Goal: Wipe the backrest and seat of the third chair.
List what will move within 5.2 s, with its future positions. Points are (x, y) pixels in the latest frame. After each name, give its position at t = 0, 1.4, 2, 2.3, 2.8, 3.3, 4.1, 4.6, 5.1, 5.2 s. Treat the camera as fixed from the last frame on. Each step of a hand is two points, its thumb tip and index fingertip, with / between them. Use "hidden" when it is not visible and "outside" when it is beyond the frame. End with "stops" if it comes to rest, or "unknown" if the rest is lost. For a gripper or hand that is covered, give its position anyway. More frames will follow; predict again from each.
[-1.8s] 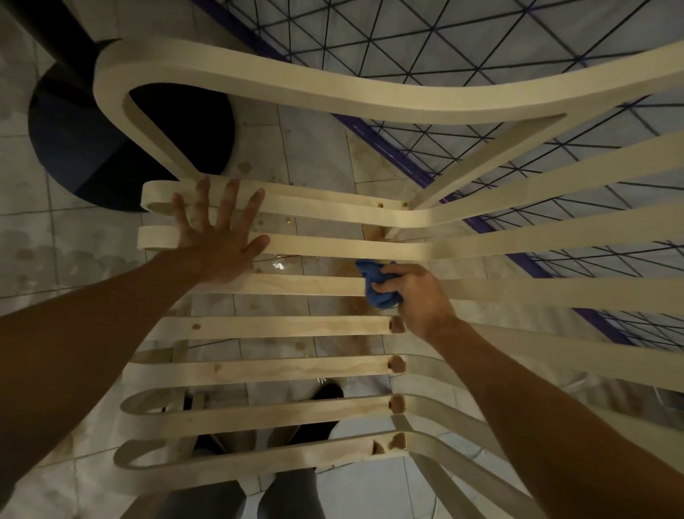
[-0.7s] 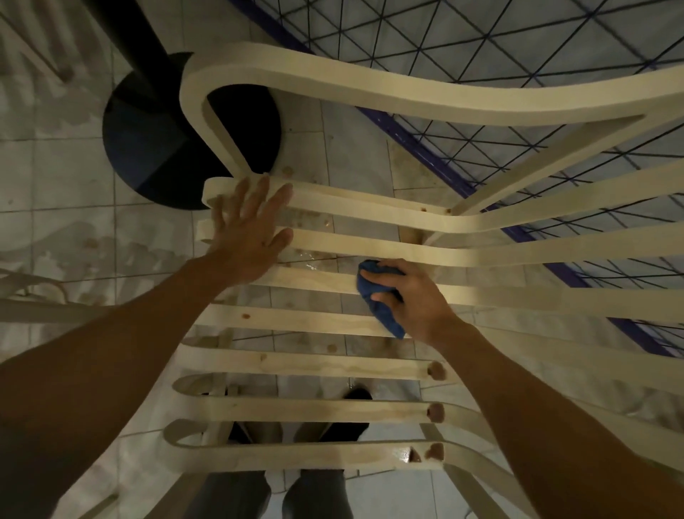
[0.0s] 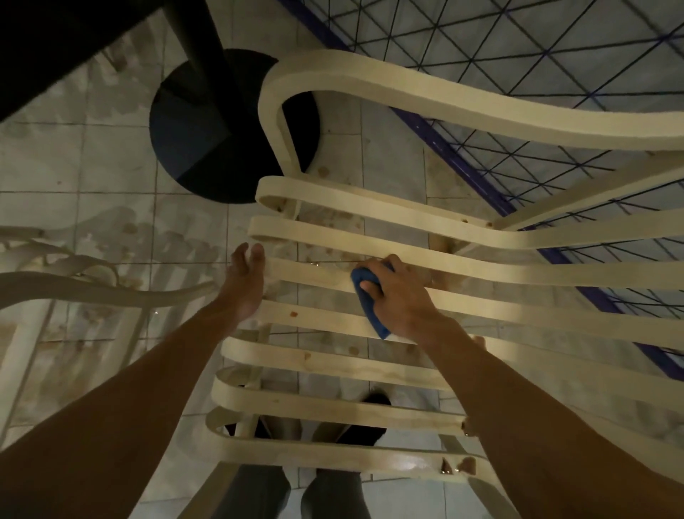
blue cleaning cloth: (369, 299) (283, 281) (254, 277) (384, 300) (488, 318) (481, 340) (442, 338) (477, 337) (472, 335) (470, 335)
left hand: (254, 244)/(249, 243) (212, 249)/(248, 252) (216, 251)/(256, 255) (248, 242)/(244, 236) (359, 268)/(348, 217) stops
right hand: (363, 279)/(357, 265) (267, 258)/(275, 253) (245, 260)/(246, 247) (375, 285)/(374, 275) (473, 300)/(470, 295) (489, 343)/(491, 321) (445, 339)/(439, 323) (479, 344)/(475, 323) (472, 350)/(471, 323) (471, 347)/(469, 322)

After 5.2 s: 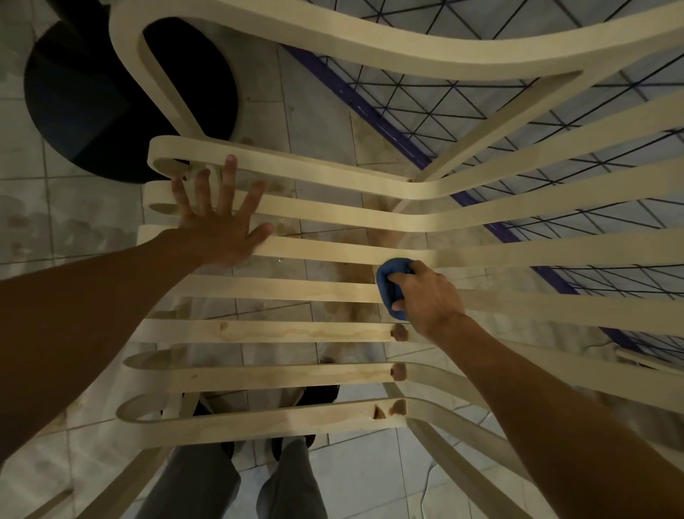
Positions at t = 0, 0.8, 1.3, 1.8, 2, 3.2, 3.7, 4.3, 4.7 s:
blue cleaning cloth: (392, 286) (322, 275) (394, 281) (317, 273) (308, 274) (383, 282) (303, 272) (290, 270) (226, 268)
left hand: (274, 226)/(260, 176) (274, 223)/(261, 174) (276, 224)/(264, 178) (276, 226)/(263, 177) (277, 226)/(265, 174) (278, 229)/(264, 177) (275, 228)/(264, 178) (140, 250)/(152, 250) (137, 250)/(151, 249)
right hand: (394, 297)/(392, 274) (320, 288)/(316, 271) (393, 287)/(393, 273) (318, 286)/(316, 268) (311, 290)/(309, 268) (383, 288)/(374, 270) (302, 283)/(300, 266) (286, 279)/(288, 264) (226, 281)/(229, 259)

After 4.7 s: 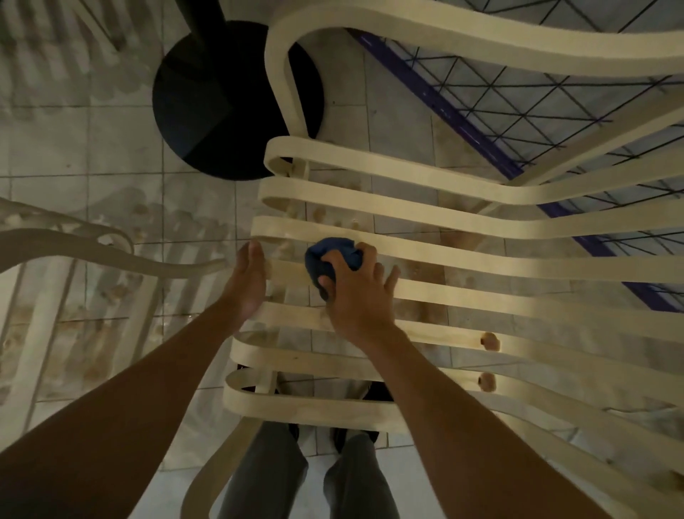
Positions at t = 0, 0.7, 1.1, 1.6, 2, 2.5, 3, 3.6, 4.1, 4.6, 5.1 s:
blue cleaning cloth: (328, 261) (265, 245) (369, 268) (438, 283) (503, 310) (498, 324) (478, 324) (466, 322) (467, 334) (482, 332) (411, 317)
left hand: (252, 239)/(257, 239) (238, 232)/(277, 246) (236, 237)/(258, 241) (337, 242)/(321, 196) (351, 254)/(331, 202) (350, 256)/(333, 205) (356, 256)/(333, 204) stops
right hand: (328, 273)/(330, 253) (257, 277)/(258, 237) (368, 279)/(367, 262) (444, 288)/(439, 275) (503, 315)/(498, 301) (486, 372)/(500, 332) (480, 345)/(471, 326) (472, 337)/(471, 321) (465, 337)/(463, 325) (482, 337)/(480, 320) (410, 328)/(408, 319)

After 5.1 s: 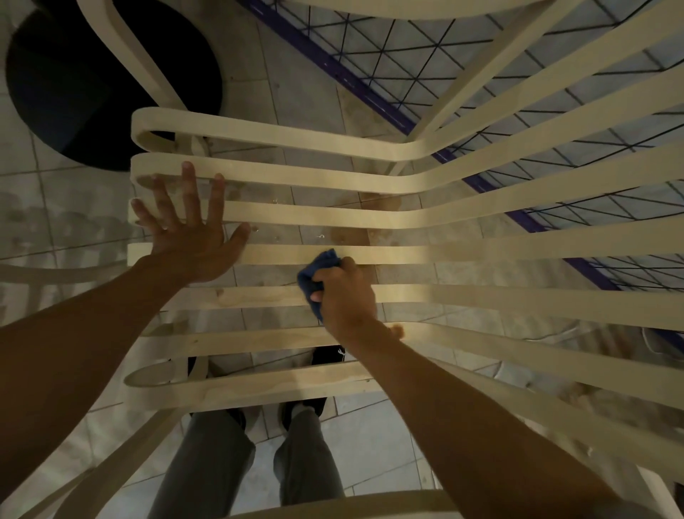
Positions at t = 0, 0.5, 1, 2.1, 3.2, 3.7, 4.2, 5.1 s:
blue cleaning cloth: (316, 280) (347, 281) (292, 285) (200, 274) (179, 280) (379, 278) (392, 301) (363, 314)
left hand: (249, 227)/(218, 176) (250, 228)/(218, 175) (245, 227)/(215, 175) (128, 270)/(146, 265) (90, 270)/(146, 272) (107, 266)/(137, 264) (275, 274)/(261, 222) (278, 277)/(266, 228)
right hand: (316, 291)/(315, 283) (351, 290)/(343, 275) (293, 293)/(287, 277) (195, 292)/(197, 263) (178, 298)/(176, 278) (382, 291)/(378, 275) (395, 299)/(393, 291) (369, 330)/(360, 317)

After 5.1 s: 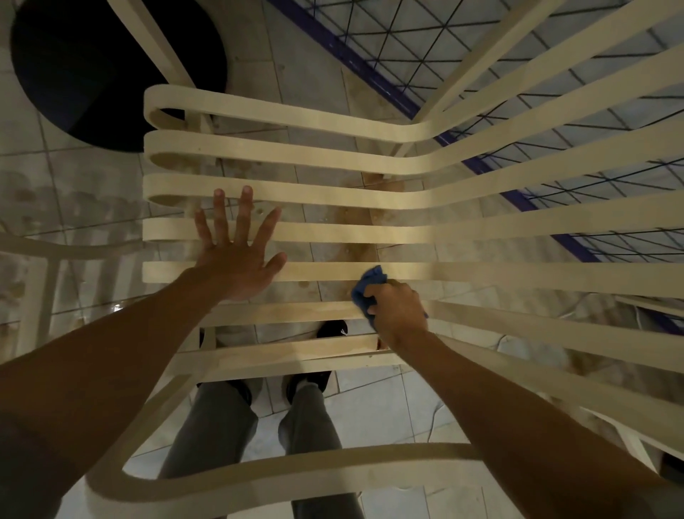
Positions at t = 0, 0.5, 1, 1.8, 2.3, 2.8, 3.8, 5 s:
blue cleaning cloth: (368, 291) (352, 298) (360, 297) (334, 301) (316, 303) (253, 296) (171, 296) (279, 300)
left hand: (287, 253)/(275, 206) (281, 258)/(272, 210) (279, 258)/(269, 210) (278, 259)/(268, 211) (244, 246)/(243, 209) (147, 285)/(159, 291) (131, 283)/(185, 290) (169, 272)/(158, 280)
right hand: (373, 306)/(365, 293) (368, 306)/(350, 297) (370, 301)/(355, 303) unknown

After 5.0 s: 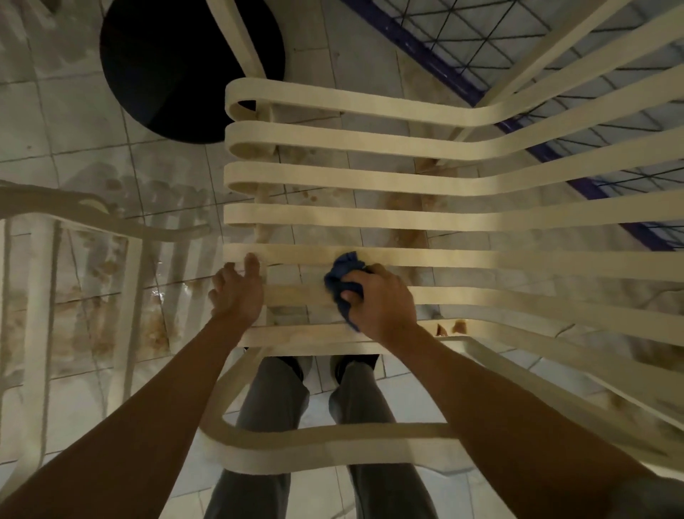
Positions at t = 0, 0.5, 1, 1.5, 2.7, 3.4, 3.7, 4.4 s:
blue cleaning cloth: (345, 284) (456, 284) (302, 278) (362, 251) (415, 257) (467, 314) (461, 311) (419, 324)
left hand: (246, 254)/(234, 262) (255, 251)/(236, 262) (247, 248)/(240, 258) (238, 243)/(238, 258) (265, 231)/(269, 243) (371, 282)/(353, 213) stops
right hand: (345, 293)/(341, 283) (460, 291)/(455, 284) (303, 289)/(303, 274) (364, 259)/(359, 244) (413, 264)/(413, 245) (484, 329)/(478, 318) (479, 333)/(463, 313) (424, 327)/(417, 312)

